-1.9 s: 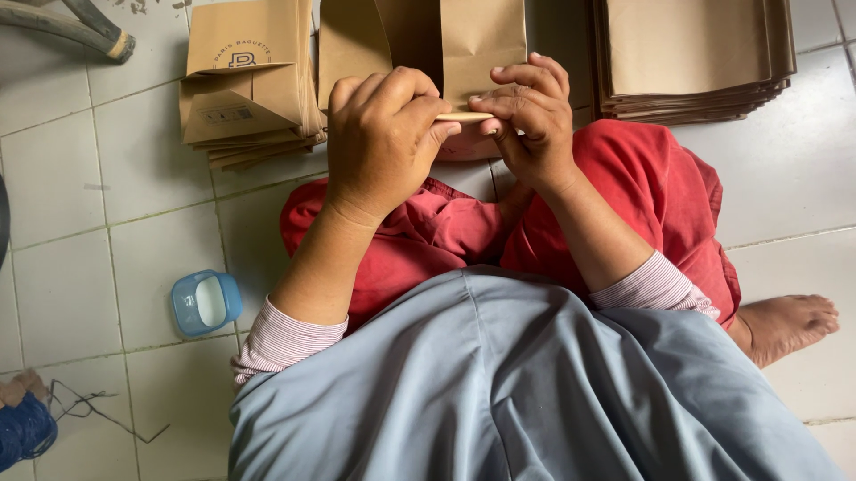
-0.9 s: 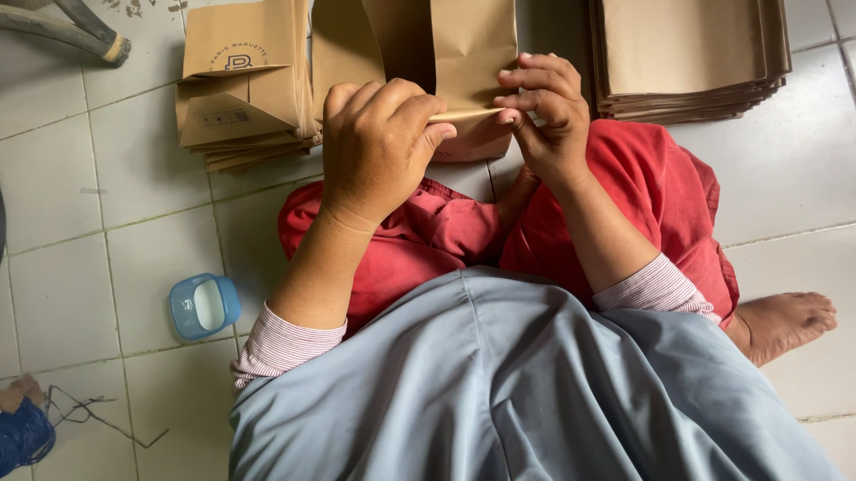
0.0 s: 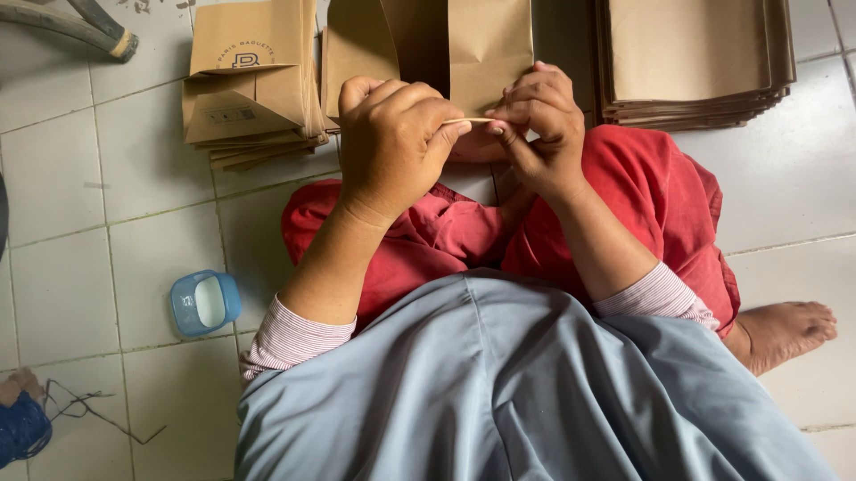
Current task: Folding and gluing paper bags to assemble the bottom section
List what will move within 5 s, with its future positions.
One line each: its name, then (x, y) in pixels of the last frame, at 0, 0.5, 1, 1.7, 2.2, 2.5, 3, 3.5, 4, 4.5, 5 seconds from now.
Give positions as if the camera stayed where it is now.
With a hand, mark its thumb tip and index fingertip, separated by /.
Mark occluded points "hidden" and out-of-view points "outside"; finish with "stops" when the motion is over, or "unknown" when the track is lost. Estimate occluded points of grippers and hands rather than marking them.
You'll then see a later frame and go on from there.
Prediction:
brown paper bag with logo: (431, 56) (430, 58) (425, 68) (428, 75) (434, 83) (435, 75) (455, 26) (483, 75) (475, 75) (465, 71) (465, 67)
left hand: (470, 122)/(456, 123) (451, 125)/(441, 112) (438, 132)/(437, 130) (477, 144)/(440, 168) (363, 108)/(337, 49) (331, 87)/(328, 97) (360, 55)/(354, 47) (430, 127)/(409, 98) (421, 112)/(440, 89) (443, 105)/(456, 87) (451, 104)/(461, 85)
right hand: (488, 124)/(491, 118) (499, 129)/(502, 95) (496, 125)/(502, 125) (478, 145)/(464, 144) (531, 136)/(525, 110) (573, 42)/(557, 53) outside (540, 94)/(549, 75) (514, 110)/(520, 99) (461, 113)/(469, 91) (475, 119)/(479, 96)

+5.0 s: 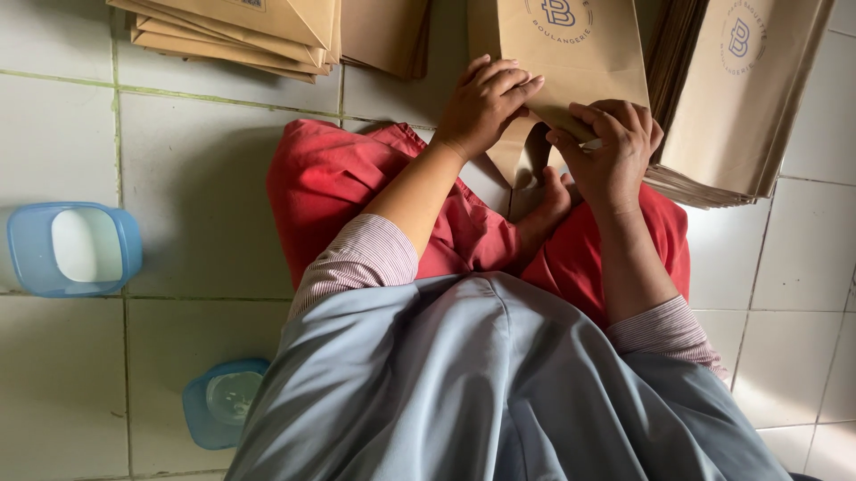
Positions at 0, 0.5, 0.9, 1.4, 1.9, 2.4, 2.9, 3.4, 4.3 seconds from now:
brown paper bag with logo: (564, 64) (569, 63) (572, 63) (577, 58) (568, 66) (553, 43) (551, 27) (549, 37) (542, 31)
left hand: (518, 93)/(542, 78) (517, 94)/(542, 81) (519, 100)/(543, 93) (528, 107)/(544, 102) (504, 89)/(523, 84) (478, 108)/(483, 32) (452, 83)/(477, 24) (443, 80)/(473, 25) (432, 71)/(473, 20)
right hand: (553, 131)/(574, 109) (557, 115)/(570, 111) (559, 112)/(568, 119) (540, 99)/(542, 104) (607, 115)/(612, 133) (626, 123)/(672, 65) (602, 97)/(623, 47) (602, 98)/(619, 49) (604, 104)/(608, 49)

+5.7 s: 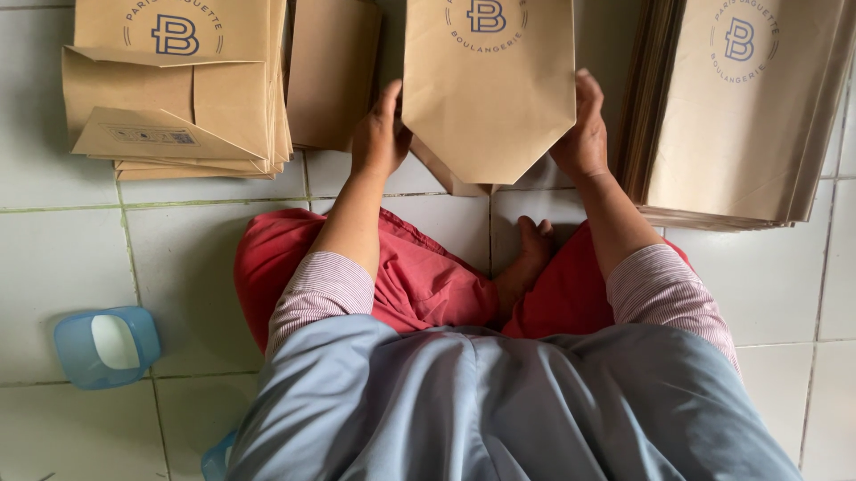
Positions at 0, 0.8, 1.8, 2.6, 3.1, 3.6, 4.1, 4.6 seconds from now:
left hand: (393, 121)/(395, 87) (395, 120)/(420, 90) (420, 116)/(425, 78) (408, 112)/(423, 104) (417, 116)/(422, 119) (412, 124)/(423, 113) (423, 119)/(424, 115) (413, 154)/(439, 118)
right hand: (545, 122)/(586, 79) (544, 113)/(539, 95) (547, 114)/(537, 102) (552, 117)/(538, 108) (541, 115)/(535, 118) (540, 118)/(533, 111) (534, 121)/(529, 115) (544, 140)/(525, 127)

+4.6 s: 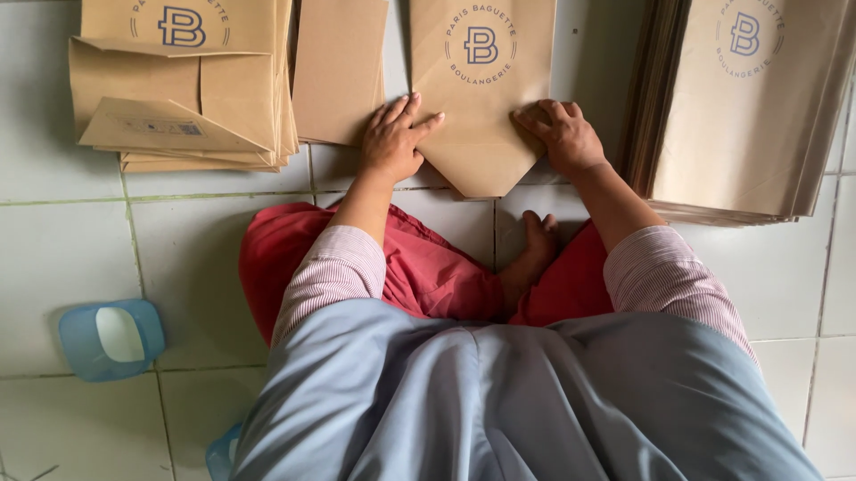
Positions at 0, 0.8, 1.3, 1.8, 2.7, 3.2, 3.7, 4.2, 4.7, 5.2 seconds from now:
brown paper bag with logo: (480, 83) (480, 85) (487, 90) (487, 88) (475, 104) (474, 101) stops
left hand: (415, 151)/(441, 114) (440, 182)/(447, 131) (412, 144)/(434, 115) (441, 103)/(412, 77) (445, 130)/(454, 103) (470, 152)/(478, 120) (470, 152)/(481, 121) (471, 151)/(481, 120) (471, 150)/(481, 117) (466, 141)/(468, 106)
right hand: (546, 137)/(527, 124) (541, 165)/(524, 122) (540, 168)/(532, 121) (533, 108)/(566, 122) (517, 142)/(553, 136) (513, 137)/(545, 117) (484, 143)/(489, 111) (496, 128)/(499, 103) (493, 125)/(497, 95) (493, 132)/(494, 94)

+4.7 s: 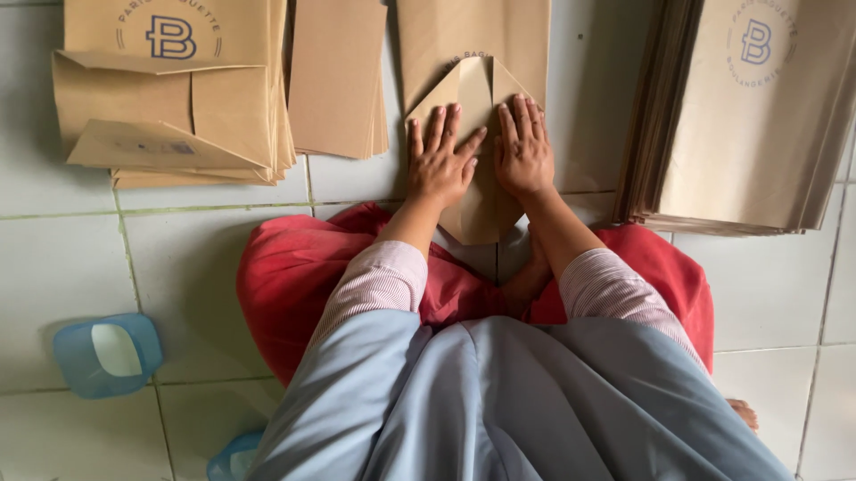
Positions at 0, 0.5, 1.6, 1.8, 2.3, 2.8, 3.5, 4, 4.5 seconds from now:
left hand: (475, 158)/(485, 125) (469, 148)/(472, 112) (462, 159)/(454, 111) (466, 153)/(454, 108) (464, 138)/(460, 95) (464, 132)/(448, 83) (464, 134)/(452, 85) (463, 133)/(452, 86) (453, 118)/(454, 88)
right hand: (498, 133)/(502, 102) (497, 139)/(499, 100) (495, 152)/(497, 115) (495, 152)/(496, 115) (507, 129)/(509, 103) (508, 134)/(510, 105) (482, 122)/(479, 91) (471, 114)/(474, 77) (457, 154)/(455, 122)

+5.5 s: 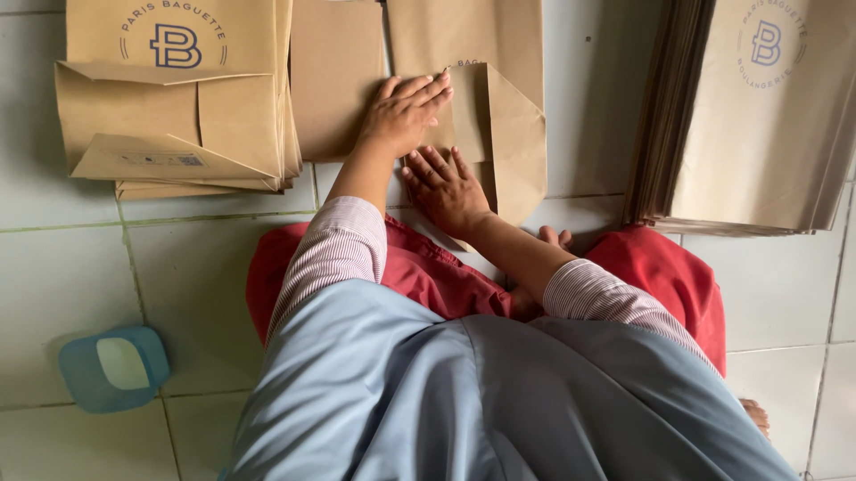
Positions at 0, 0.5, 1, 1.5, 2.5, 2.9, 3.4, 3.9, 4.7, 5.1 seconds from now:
left hand: (435, 117)/(452, 88) (435, 119)/(451, 88) (410, 130)/(400, 128) (416, 154)/(409, 157) (451, 167)/(456, 129) (489, 126)/(499, 96) (491, 121)/(502, 95) (524, 129)/(527, 92) (516, 128)/(534, 103) (512, 132)/(536, 104)
right hand: (413, 197)/(403, 166) (421, 230)/(406, 197) (461, 193)/(459, 171) (448, 218)/(448, 190) (497, 154)/(497, 131) (488, 155)/(491, 125) (495, 147)/(509, 114) (546, 126)/(547, 126) (540, 107)/(554, 119) (554, 104)/(563, 111)

